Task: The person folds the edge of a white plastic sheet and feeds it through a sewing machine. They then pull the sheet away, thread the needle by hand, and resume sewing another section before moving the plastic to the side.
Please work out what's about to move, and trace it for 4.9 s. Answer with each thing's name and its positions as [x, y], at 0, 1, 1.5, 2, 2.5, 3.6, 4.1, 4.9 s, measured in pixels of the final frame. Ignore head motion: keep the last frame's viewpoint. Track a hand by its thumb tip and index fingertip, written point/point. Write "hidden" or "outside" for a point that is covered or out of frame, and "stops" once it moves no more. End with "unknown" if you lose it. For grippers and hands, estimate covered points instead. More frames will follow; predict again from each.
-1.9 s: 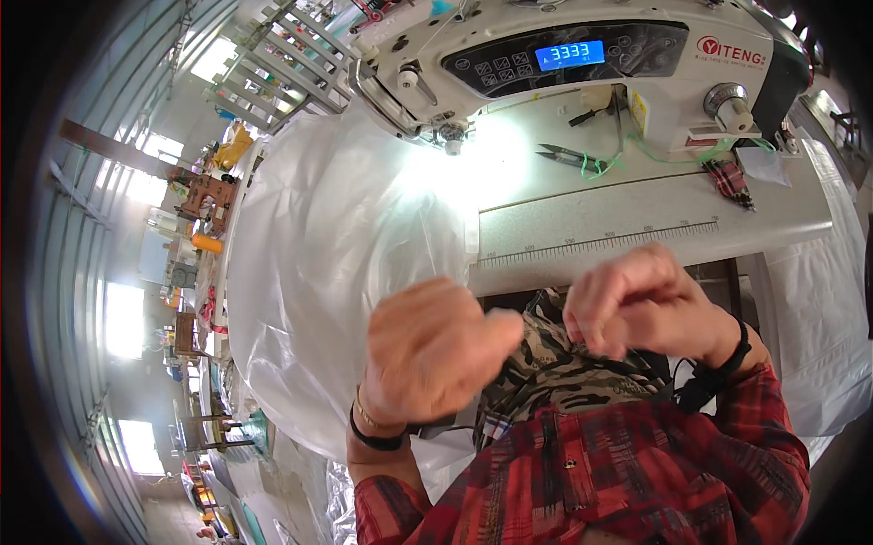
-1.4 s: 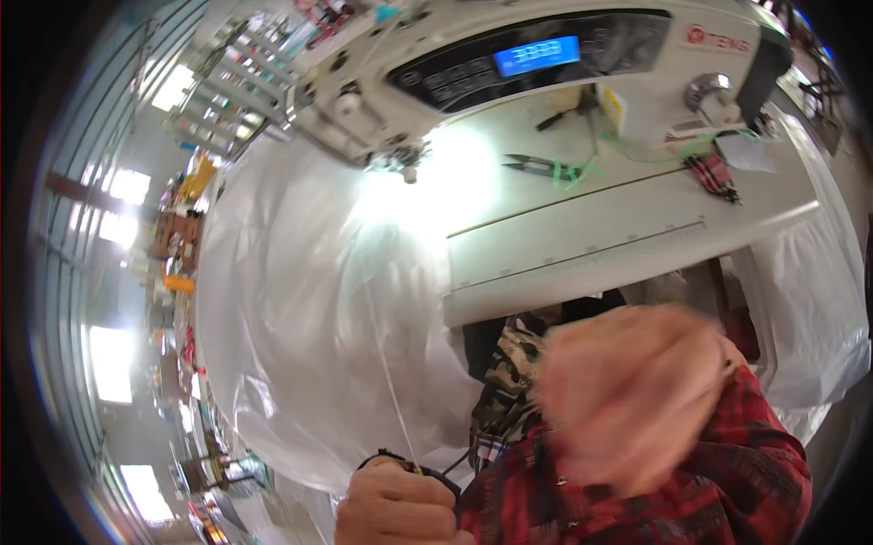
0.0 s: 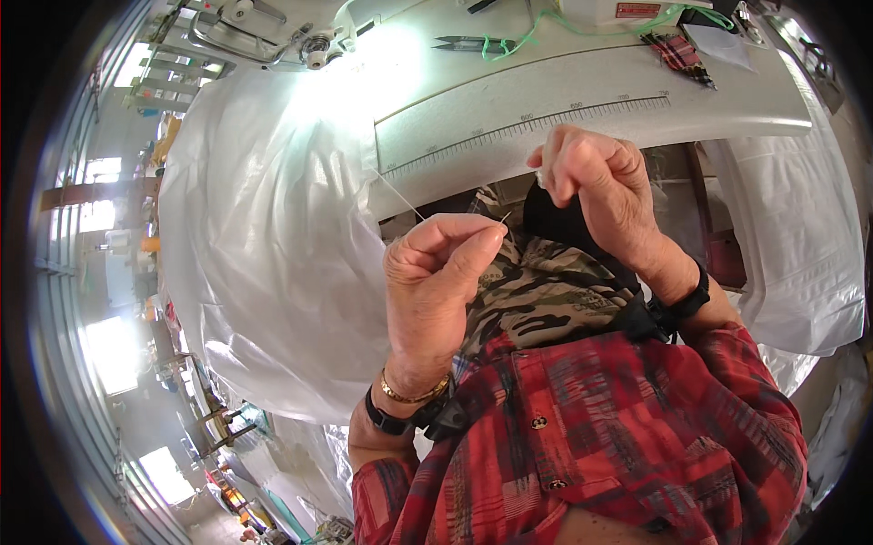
white sewing thread: [406, 203] [261, 193] [312, 106] [304, 124] stops
left hand: [491, 235]/[495, 226] [222, 148]/[221, 145] [322, 92]/[319, 92] [328, 91]/[324, 97] [323, 89]/[321, 99] [330, 85]/[327, 82] stops
right hand: [557, 165]/[559, 190] [385, 93]/[406, 99] [375, 102]/[379, 96] [373, 105]/[373, 102] [371, 105]/[377, 103] [367, 104]/[376, 99] [367, 104]/[376, 98] [367, 81]/[376, 72]

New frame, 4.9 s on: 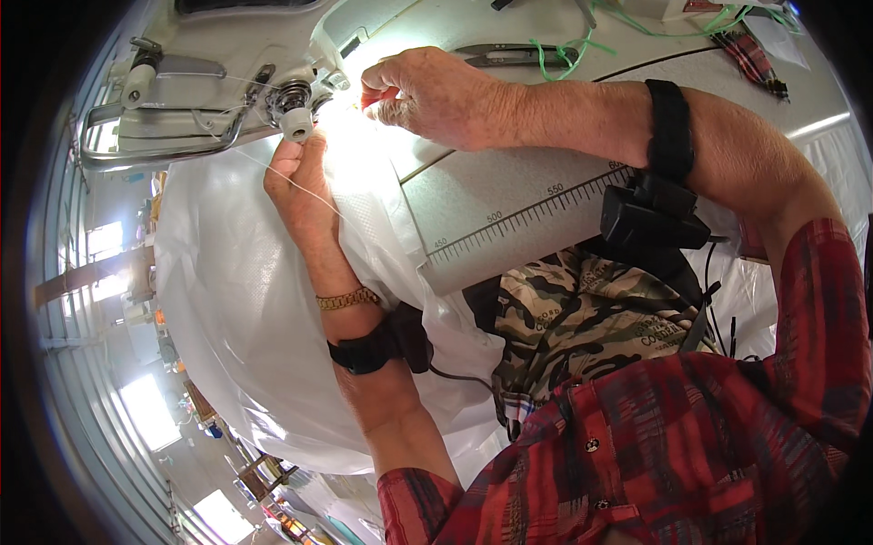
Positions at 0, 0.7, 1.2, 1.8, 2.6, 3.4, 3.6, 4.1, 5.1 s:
left hand: [318, 129]/[323, 131] [319, 132]/[326, 133] [314, 134]/[325, 135] [311, 128]/[325, 144] [312, 126]/[324, 138] [334, 132]/[337, 129] [349, 131]/[351, 128] [344, 133]/[345, 131] [308, 130]/[314, 132]
right hand: [372, 117]/[379, 101] [368, 120]/[378, 105] [368, 118]/[379, 107] [370, 121]/[382, 107] [369, 122]/[379, 107] [355, 125]/[363, 104] [366, 129]/[372, 109] [369, 134]/[376, 113] [375, 134]/[378, 116]

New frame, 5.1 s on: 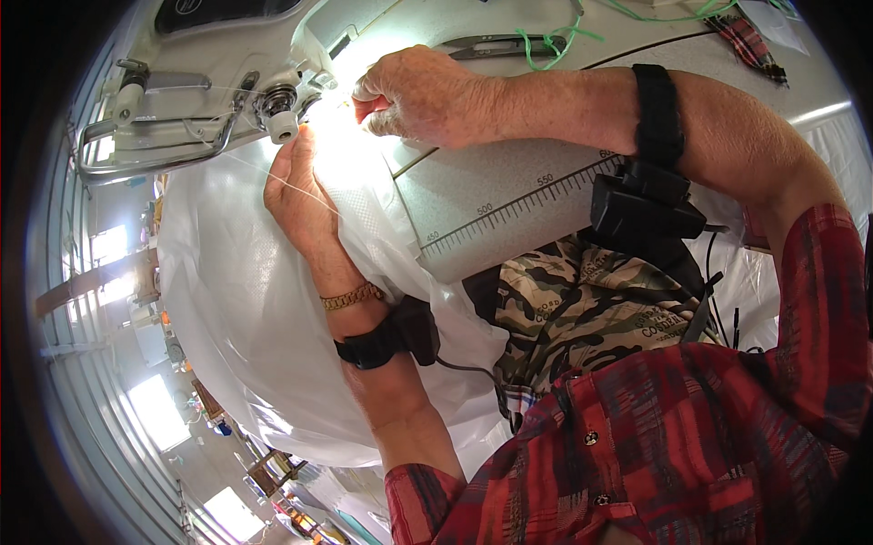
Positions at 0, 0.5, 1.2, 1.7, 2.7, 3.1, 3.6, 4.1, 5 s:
white sewing thread: [300, 189] [300, 190] [298, 190] [299, 190] [303, 187] [306, 183] [321, 151] stops
left hand: [302, 130]/[309, 131] [302, 131]/[310, 133] [300, 130]/[308, 133] [303, 128]/[309, 131] [307, 127]/[310, 125] [313, 123]/[316, 121] [325, 115]/[320, 112] [327, 113]/[322, 111] [336, 129]/[342, 114]
right hand: [368, 130]/[371, 112] [367, 130]/[372, 114] [367, 130]/[372, 113] [366, 128]/[372, 112] [367, 129]/[373, 112] [360, 115]/[357, 85] [346, 106]/[353, 67] [352, 106]/[358, 71] [364, 113]/[369, 74]

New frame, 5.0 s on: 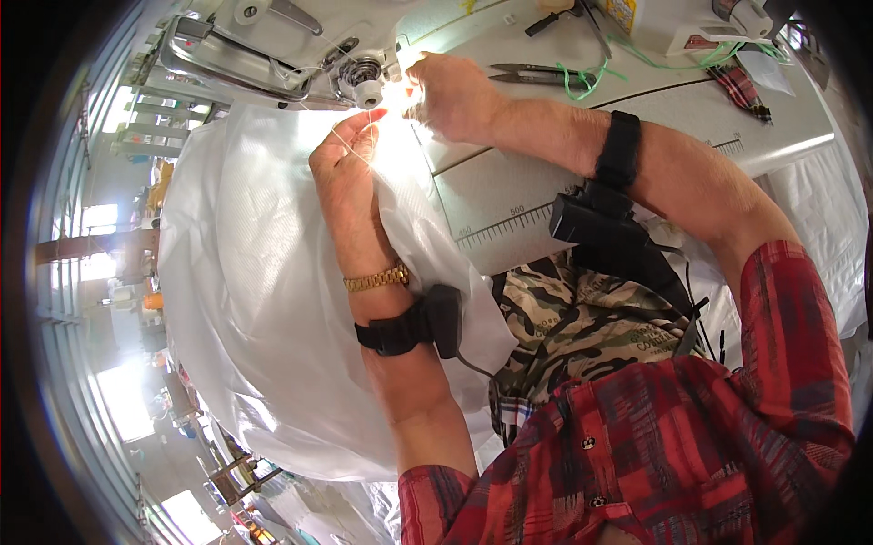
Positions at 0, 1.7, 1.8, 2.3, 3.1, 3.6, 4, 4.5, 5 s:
white sewing thread: [352, 149] [365, 123] [364, 125] [365, 122] [367, 118] [363, 122] [365, 120] [367, 117] [373, 141]
left hand: [373, 128]/[380, 116] [361, 135]/[363, 120] [361, 135]/[363, 121] [358, 139]/[365, 120] [369, 132]/[370, 120] [359, 139]/[363, 123] [364, 136]/[366, 121] [368, 136]/[366, 115] [379, 118]/[375, 120]
right hand: [400, 119]/[408, 85] [418, 109]/[409, 74] [418, 109]/[409, 74] [423, 109]/[414, 73] [419, 109]/[412, 74] [417, 111]/[416, 82] [419, 111]/[415, 80] [413, 109]/[412, 84] [406, 115]/[416, 89]

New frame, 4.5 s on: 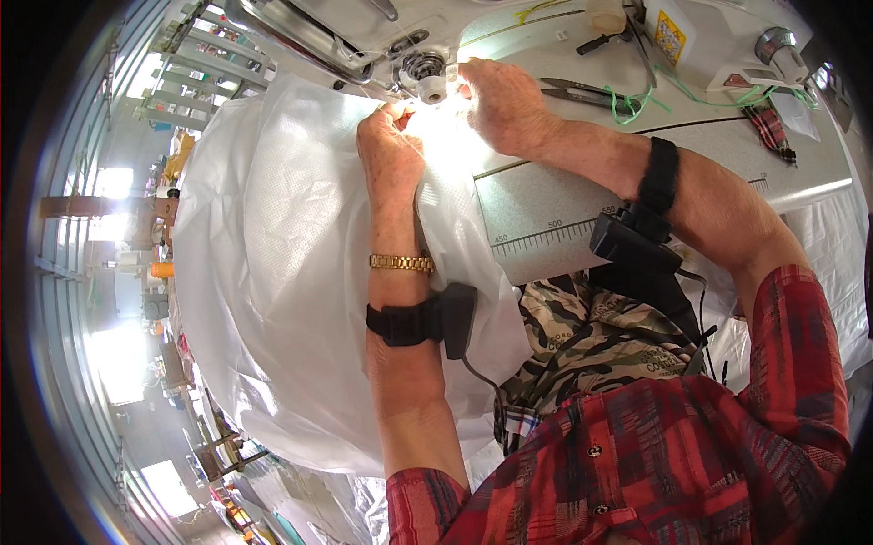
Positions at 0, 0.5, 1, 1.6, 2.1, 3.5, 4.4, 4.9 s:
white sewing thread: [412, 112] [415, 136] [414, 113] [437, 106] [445, 131] [429, 101] [447, 103] hidden
left hand: [411, 130]/[411, 110] [424, 114]/[419, 115] [415, 119]/[416, 116] [378, 103]/[411, 106] [407, 125]/[415, 124] [391, 106]/[401, 104] [402, 104]/[409, 102] [456, 139]/[442, 134]
right hand: [460, 110]/[460, 85] [451, 115]/[463, 91] [450, 119]/[462, 81] [490, 124]/[491, 109] [475, 133]/[483, 132] [433, 95]/[439, 116] [463, 98]/[462, 111] [505, 145]/[500, 146]

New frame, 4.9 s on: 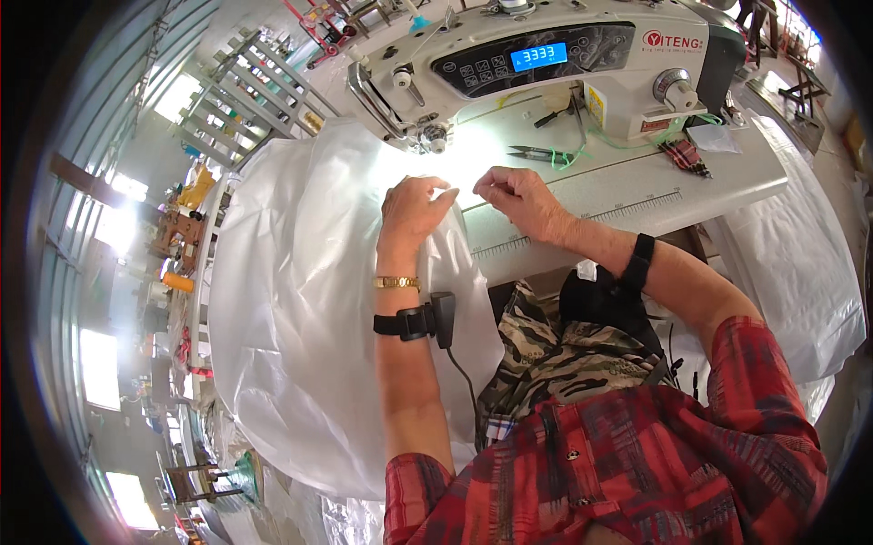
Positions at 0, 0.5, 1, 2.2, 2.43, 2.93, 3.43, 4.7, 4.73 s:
white plastic sheet: [337, 293] [331, 314] [333, 324] [336, 316] [336, 318] [335, 313] [332, 304] [340, 298] [340, 298]
left hand: [451, 191]/[442, 188] [469, 252]/[453, 253] [459, 268]/[452, 252] [463, 242]/[462, 241] [460, 228]/[460, 232] [456, 212]/[456, 212] [447, 229]/[451, 230] [447, 211]/[444, 205] [448, 214]/[445, 207]
right hand: [484, 192]/[481, 195] [471, 189]/[470, 189] [475, 183]/[472, 182] [490, 195]/[487, 194] [493, 190]/[491, 190] [473, 189]/[472, 186] [473, 194]/[463, 191] [452, 150]/[458, 141] [452, 150]/[458, 141]

